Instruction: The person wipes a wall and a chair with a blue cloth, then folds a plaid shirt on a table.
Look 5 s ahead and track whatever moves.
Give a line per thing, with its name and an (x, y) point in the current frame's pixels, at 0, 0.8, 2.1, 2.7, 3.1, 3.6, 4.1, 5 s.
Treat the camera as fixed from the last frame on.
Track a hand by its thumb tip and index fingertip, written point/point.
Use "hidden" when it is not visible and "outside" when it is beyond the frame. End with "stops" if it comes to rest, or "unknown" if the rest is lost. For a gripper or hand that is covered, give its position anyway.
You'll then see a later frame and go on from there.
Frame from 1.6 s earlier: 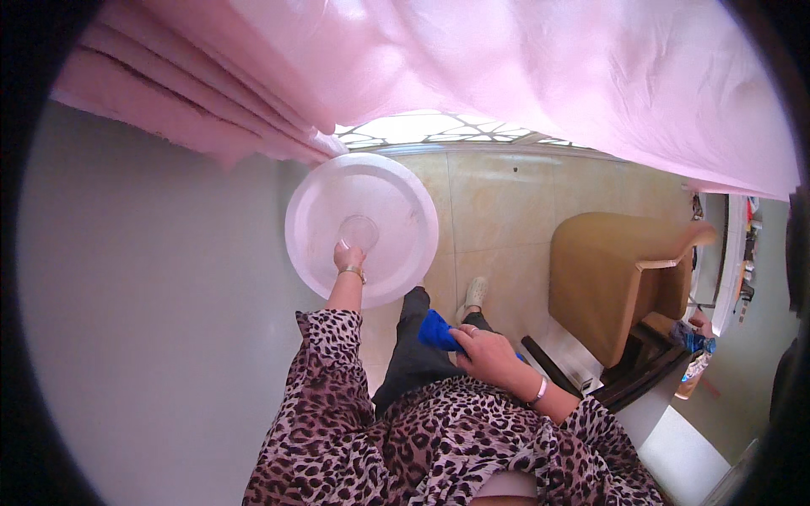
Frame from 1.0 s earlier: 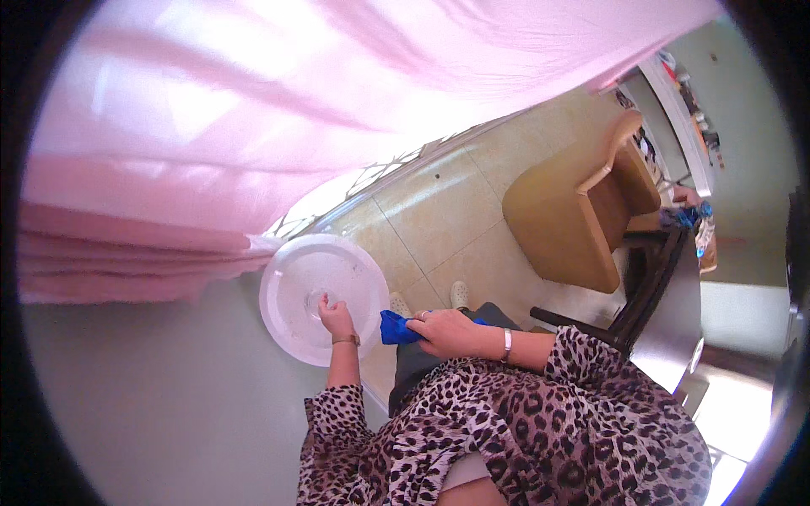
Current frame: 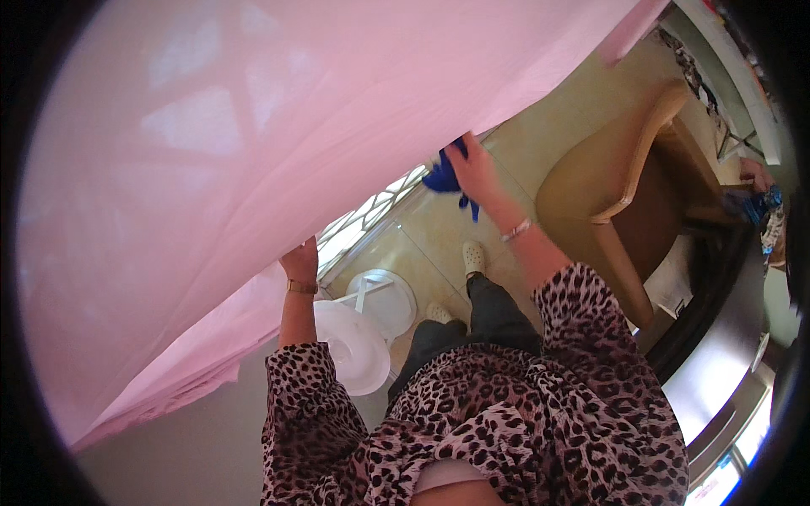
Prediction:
blue cloth: (449, 175) (325, 233) (322, 276) (293, 243) (285, 238) (316, 241) (360, 259) (287, 310)
pink curtain: (253, 133) (293, 194) (245, 258) (276, 181) (286, 175) (289, 187) stops
left hand: (311, 232)/(286, 216) (328, 276)/(310, 262) (303, 284)/(311, 273) (290, 241)/(290, 243) (279, 243)/(275, 247) (318, 245)/(314, 243) (365, 265)/(370, 261) (318, 330)/(299, 332)
right hand: (449, 145)/(451, 126) (330, 232)/(327, 221) (265, 279)/(263, 286) (278, 218)/(277, 220) (291, 212)/(288, 216) (342, 243)/(348, 241) (368, 267)/(368, 261) (306, 320)/(297, 312)

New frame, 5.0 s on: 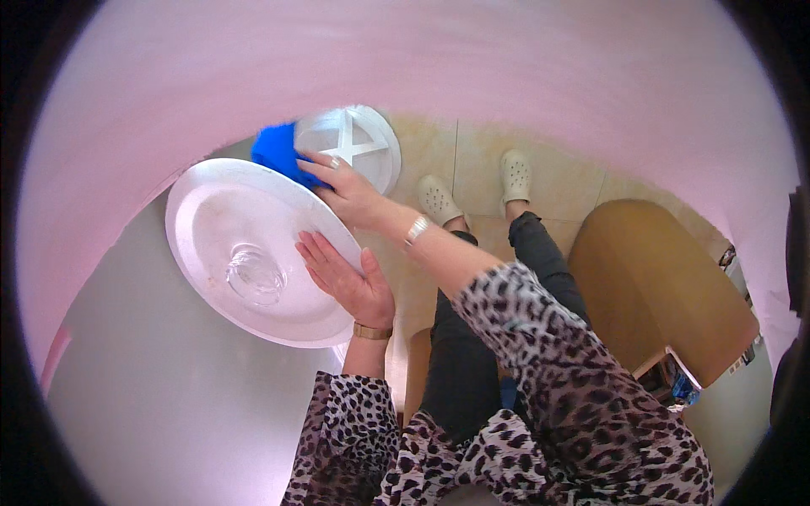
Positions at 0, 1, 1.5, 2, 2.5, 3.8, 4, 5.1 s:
blue cloth: (285, 154) (375, 210) (480, 261) (671, 344) (718, 332) (756, 307) (751, 308) (706, 284)
left hand: (366, 249)/(314, 233) (355, 223)/(311, 213) (295, 174)/(268, 168) (577, 300)/(595, 272) (696, 355)/(722, 337) (705, 307)/(737, 291) (702, 317)/(733, 301) (707, 317)/(735, 301)
right hand: (320, 191)/(304, 165) (386, 248)/(374, 225) (492, 279)/(489, 257) (655, 347)/(662, 343) (691, 324)/(702, 321) (742, 307)/(750, 308) (735, 307)/(745, 310) (705, 283)/(703, 274)

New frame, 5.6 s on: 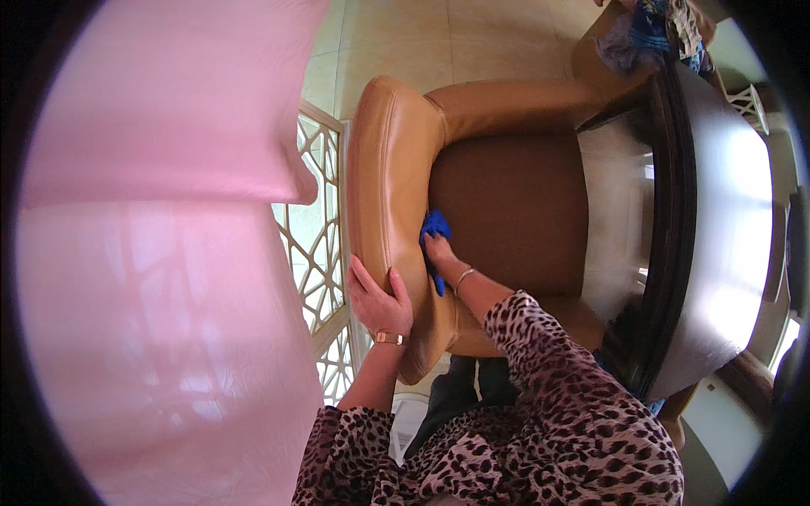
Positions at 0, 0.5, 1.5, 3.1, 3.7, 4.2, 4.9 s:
blue cloth: (435, 234) (408, 250) (439, 306) (546, 286) (496, 280) (440, 290) (376, 230)
left hand: (391, 271)/(350, 256) (367, 291)/(323, 282) (379, 266)/(322, 249) (391, 265)/(388, 256) (452, 316)/(441, 309) (428, 319)/(422, 309) (439, 329)/(433, 316)
right hand: (418, 231)/(424, 228) (400, 258)/(403, 259) (441, 333)/(446, 323) (541, 299)/(543, 293) (510, 286)/(513, 279) (414, 270)/(418, 271) (379, 218)/(378, 216)

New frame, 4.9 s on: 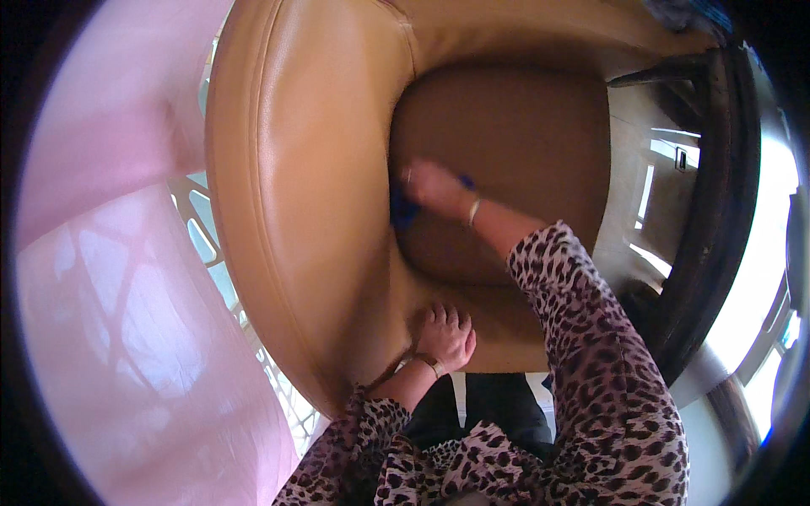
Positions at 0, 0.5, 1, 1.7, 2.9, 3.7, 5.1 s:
blue cloth: (411, 202) (425, 105) (451, 258) (436, 209) (556, 208) (599, 267) (578, 97)
right hand: (418, 189)/(416, 185) (440, 114)/(430, 105) (456, 265)/(446, 254) (457, 216)/(448, 208) (539, 234)/(540, 222) (579, 270)/(581, 269) (578, 105)/(577, 101)

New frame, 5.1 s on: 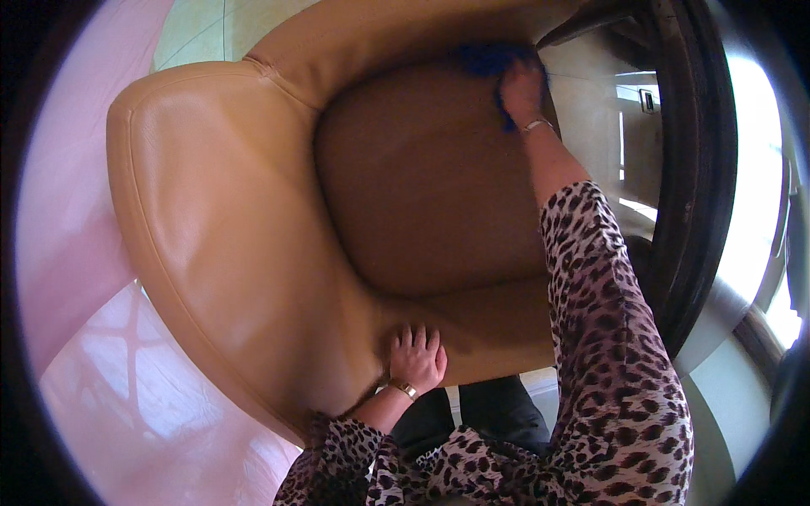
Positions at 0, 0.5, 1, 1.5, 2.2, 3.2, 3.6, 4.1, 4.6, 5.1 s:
blue cloth: (502, 66) (355, 202) (483, 148) (347, 200) (353, 202) (373, 248) (499, 190) (543, 119) (470, 250) (515, 250)
left hand: (439, 349)/(434, 332) (438, 351)/(433, 334) (440, 347)/(435, 330) (453, 342)/(444, 324) (449, 340)/(441, 324) (447, 338)/(440, 322) (447, 341)/(440, 327) (446, 341)/(446, 329) (443, 329)/(445, 316) (441, 314)/(444, 306)
right hand: (505, 74)/(504, 70) (365, 217)/(355, 203) (461, 169)/(471, 151) (345, 235)/(344, 223) (352, 239)/(351, 231) (402, 272)/(389, 260) (477, 215)/(482, 204) (532, 146)/(539, 137) (432, 279)/(450, 269) (524, 260)/(527, 255)

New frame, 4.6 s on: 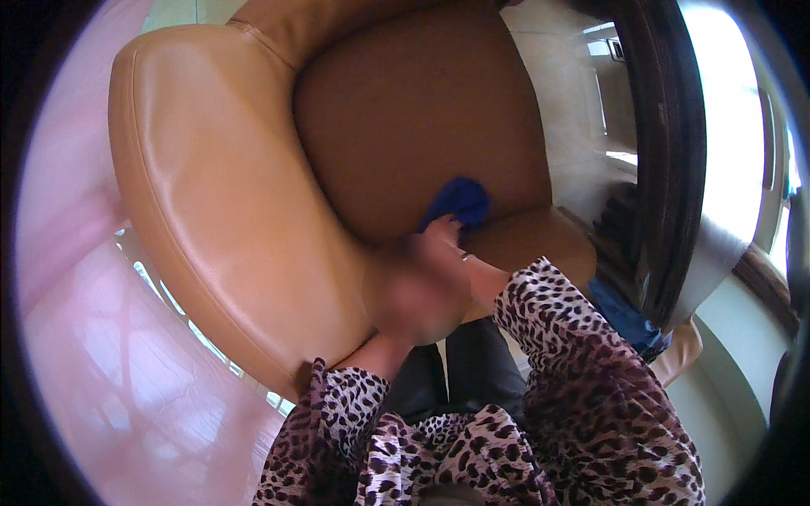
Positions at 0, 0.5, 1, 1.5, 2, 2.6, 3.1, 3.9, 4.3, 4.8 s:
blue cloth: (458, 205) (503, 201) (497, 229) (583, 196) (530, 209) (492, 244) (447, 205) (445, 234) (393, 33) outside
tan leather armchair: (364, 149) (364, 149) (364, 149) (405, 122) (366, 115) (339, 130) (284, 140) stops
left hand: (439, 283)/(440, 271) (436, 268)/(439, 261) (422, 244)/(413, 238) (421, 253)/(413, 226) (365, 283)/(369, 238) (473, 274)/(444, 252) (423, 255)/(401, 237) (412, 294)/(392, 271) (405, 281)/(386, 265) (125, 232)/(91, 198)
right hand: (423, 238)/(440, 227) (513, 209)/(515, 205) (517, 253)/(520, 235) (574, 197)/(577, 211) (517, 216)/(518, 226) (477, 238)/(480, 252) (457, 183)/(452, 195) (430, 221)/(443, 226) (391, 40)/(406, 41) (321, 13)/outside

